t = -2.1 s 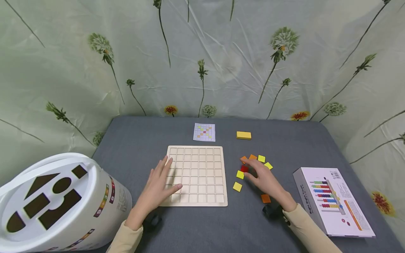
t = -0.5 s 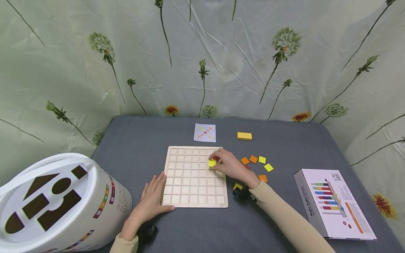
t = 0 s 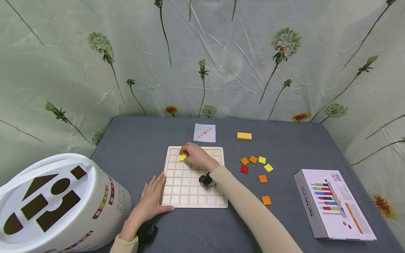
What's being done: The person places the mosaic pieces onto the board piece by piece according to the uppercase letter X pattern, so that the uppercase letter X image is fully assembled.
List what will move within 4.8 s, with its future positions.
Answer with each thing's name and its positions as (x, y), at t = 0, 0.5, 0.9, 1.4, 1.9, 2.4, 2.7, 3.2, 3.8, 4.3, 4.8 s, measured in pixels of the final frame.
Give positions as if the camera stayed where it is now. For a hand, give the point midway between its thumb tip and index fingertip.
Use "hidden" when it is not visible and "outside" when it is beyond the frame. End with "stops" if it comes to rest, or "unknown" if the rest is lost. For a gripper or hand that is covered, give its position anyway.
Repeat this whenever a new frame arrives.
orange square tile: (245, 161) (245, 161) (245, 161) (245, 161) (245, 161) (234, 158) (217, 158) (210, 158) stops
right hand: (180, 158) (177, 158) (205, 153) (244, 161) (244, 163) (232, 159) (214, 159) (208, 160) (236, 155) (259, 159) (261, 160)

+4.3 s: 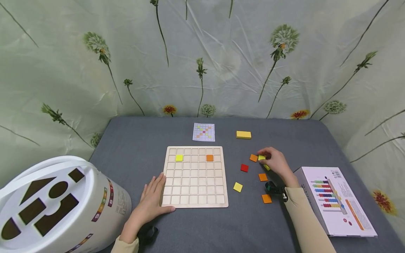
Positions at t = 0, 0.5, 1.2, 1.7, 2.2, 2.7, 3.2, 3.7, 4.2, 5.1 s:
yellow square tile: (261, 157) (261, 157) (211, 159) (187, 165) stops
orange square tile: (254, 158) (254, 158) (254, 158) (254, 158) (254, 158) (253, 158) (253, 158) (229, 159) (204, 164) (202, 165)
right hand: (259, 158) (260, 159) (208, 160) (184, 166) (188, 163) (242, 156) (253, 159) (228, 160) (203, 165) (236, 163)

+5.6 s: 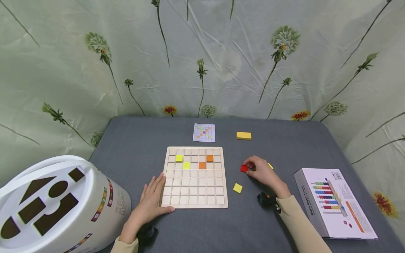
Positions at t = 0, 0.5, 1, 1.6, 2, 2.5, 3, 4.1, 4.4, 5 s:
red square tile: (244, 169) (220, 168) (195, 173) stops
orange square tile: (263, 178) (263, 178) (263, 178) (263, 178) (262, 178) (259, 178) (218, 173) (185, 182) stops
right hand: (244, 170) (219, 170) (195, 174) (216, 168) (257, 176) (257, 179) (214, 176) (195, 178) (223, 178) (236, 190)

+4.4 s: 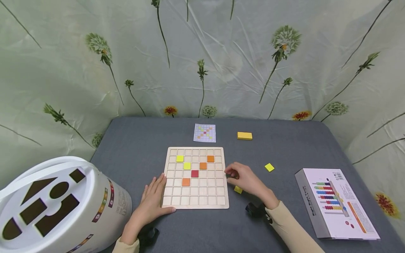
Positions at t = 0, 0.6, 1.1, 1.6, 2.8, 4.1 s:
yellow square tile: (238, 189) (238, 188) (213, 181) (203, 181) stops
orange square tile: (268, 200) (268, 200) (268, 200) (268, 200) (268, 200) (196, 191)
right hand: (224, 178) (236, 190) (212, 184) (201, 183) (266, 199) (194, 193)

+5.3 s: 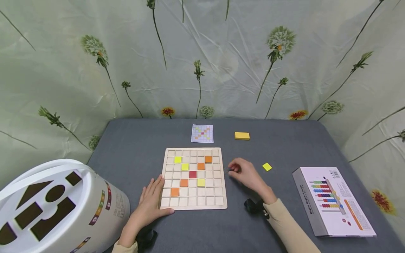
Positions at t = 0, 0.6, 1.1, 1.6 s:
yellow square tile: (267, 167) (267, 167) (245, 169) (211, 191)
right hand: (227, 172) (265, 168) (243, 170) (208, 193)

